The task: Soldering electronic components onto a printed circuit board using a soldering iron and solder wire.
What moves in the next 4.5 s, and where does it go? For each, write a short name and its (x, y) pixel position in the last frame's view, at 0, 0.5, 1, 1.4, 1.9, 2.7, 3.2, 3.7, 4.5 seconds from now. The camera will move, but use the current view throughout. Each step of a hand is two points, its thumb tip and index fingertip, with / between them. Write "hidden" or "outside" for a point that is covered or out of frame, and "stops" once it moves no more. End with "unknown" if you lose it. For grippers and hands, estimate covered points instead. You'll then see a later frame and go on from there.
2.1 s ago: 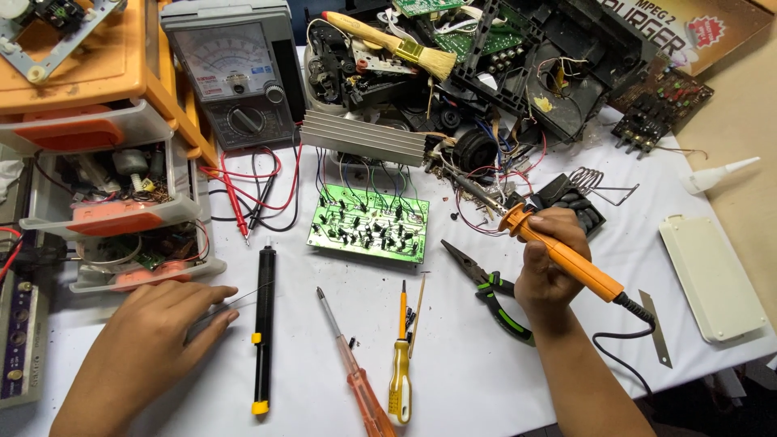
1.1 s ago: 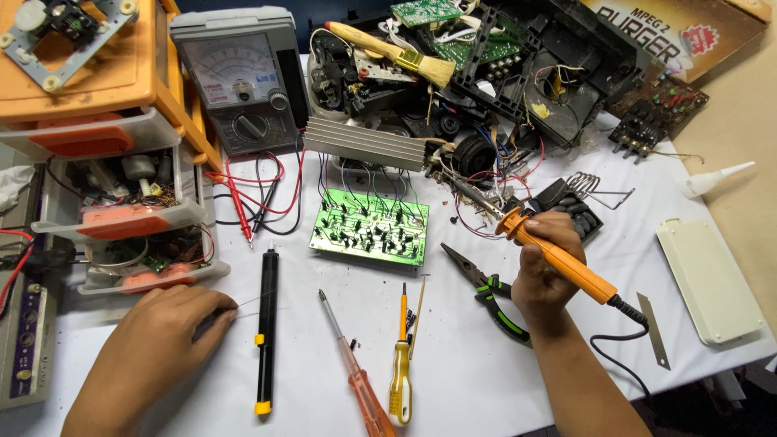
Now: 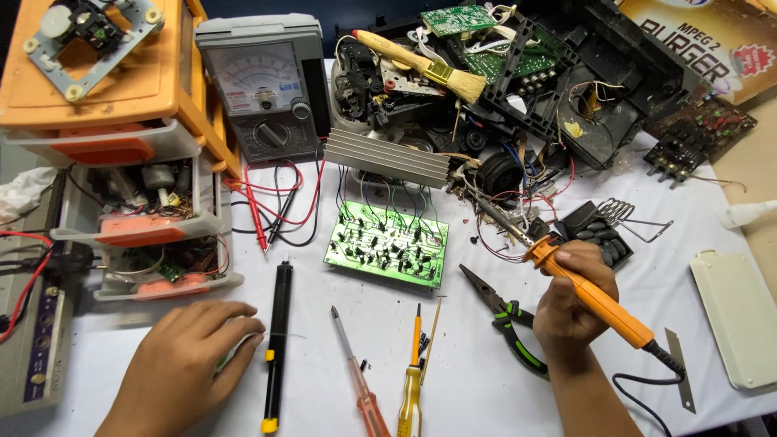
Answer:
orange soldering iron: (560, 262) (565, 268) (569, 280) (589, 274) (544, 291) (533, 293) stops
left hand: (255, 338)/(256, 326) (258, 294)/(263, 288) (284, 268)/(285, 266) (343, 241)/(354, 245) (384, 228)/(396, 234) (382, 232)/(393, 237) (383, 230)/(393, 237) (386, 232)/(395, 237) (381, 226)/(393, 231)
right hand: (566, 280)/(565, 261) (576, 283)/(572, 264) (565, 294)/(583, 276) (592, 281)/(601, 265) (544, 288)/(546, 281) (530, 289)/(529, 284) stops

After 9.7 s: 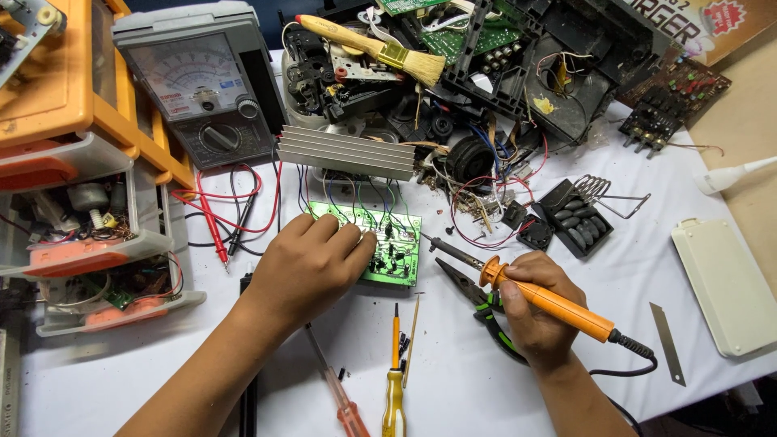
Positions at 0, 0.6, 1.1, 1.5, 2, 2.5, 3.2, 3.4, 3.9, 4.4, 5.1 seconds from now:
orange soldering iron: (512, 285) (534, 287) (609, 309) (763, 276) (741, 234) (714, 228) (684, 221) (682, 231) (666, 242) stops
green spool of solder wire: hidden hidden (118, 418) (90, 432) stops
green and black needle-nose pliers: (483, 306) (483, 306) (483, 306) (483, 306) (483, 306) (483, 306) (483, 306) (483, 306) (483, 306) (498, 303) (399, 278)
small black electronic component: hidden hidden hidden hidden hidden hidden (326, 284) (318, 289) (287, 268) (285, 280) (292, 290)
left hand: (351, 233)/(360, 241) (292, 248)/(295, 246) (136, 377)/(141, 369) (176, 380)/(154, 351) (387, 343)/(385, 357) (382, 343)/(395, 359) (323, 298)/(327, 277) (310, 301)/(314, 273) (276, 283)/(283, 256) (274, 293)/(283, 273) (286, 300)/(291, 284)
right hand: (510, 281)/(511, 274) (526, 282)/(529, 274) (604, 288)/(613, 281) outside (773, 224)/(744, 225) unknown

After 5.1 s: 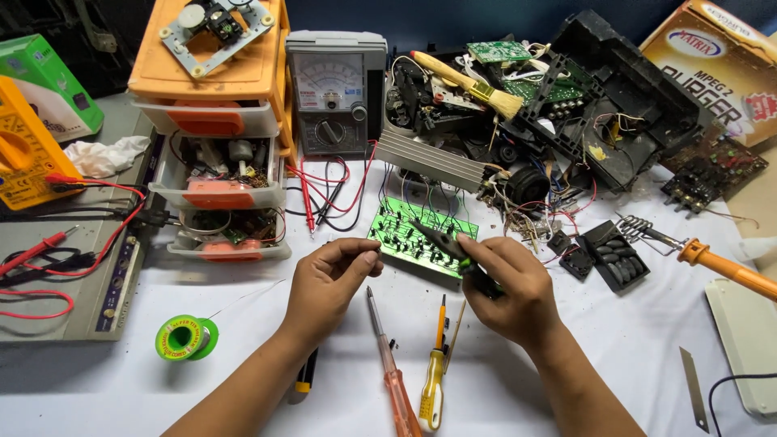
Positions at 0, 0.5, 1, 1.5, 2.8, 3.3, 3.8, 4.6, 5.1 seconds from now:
green and black needle-nose pliers: (466, 257) (447, 268) stops
small black electronic component: (379, 250) (384, 258) (385, 262) (391, 268) (387, 265) (386, 265) (389, 270) (382, 260) (385, 264)
left hand: (374, 256)/(377, 246) (373, 263)/(381, 255) (376, 266)/(384, 258) (385, 274)/(390, 263) (378, 270)/(380, 259) (376, 271)/(378, 259) (381, 276)/(382, 264) (377, 267)/(377, 255) (382, 270)/(384, 262)
right hand: (468, 268)/(457, 239) (464, 271)/(447, 261) stops

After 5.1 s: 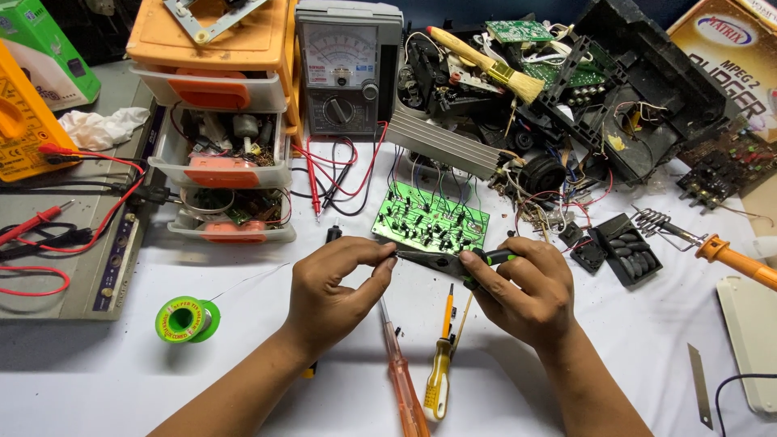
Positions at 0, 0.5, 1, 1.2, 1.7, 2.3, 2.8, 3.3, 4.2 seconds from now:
orange soldering iron: (722, 254) (722, 254) (722, 254) (722, 254) (722, 254) (722, 254) (731, 257) (758, 271) (538, 252)
green and black needle-nose pliers: (459, 263) (460, 267) (528, 258) (605, 277) (585, 369) (581, 359) (562, 357) stops
small black electronic component: (396, 252) (396, 255) (390, 247) (386, 244) (391, 243) (386, 240) (377, 238) stops
left hand: (393, 258)/(395, 250) (393, 261)/(396, 255) (387, 254)/(388, 243) (383, 253)/(386, 238) (388, 251)/(388, 238) (383, 247)/(383, 238) (373, 242)/(373, 237) (372, 242)/(372, 233) (378, 243)/(376, 233)
right hand: (474, 262)/(462, 257) (480, 266)/(463, 263) (523, 245)/(524, 228) (561, 271)/(583, 231) (525, 351)/(536, 318) (540, 348)/(546, 323) outside outside (544, 257)/(555, 248)

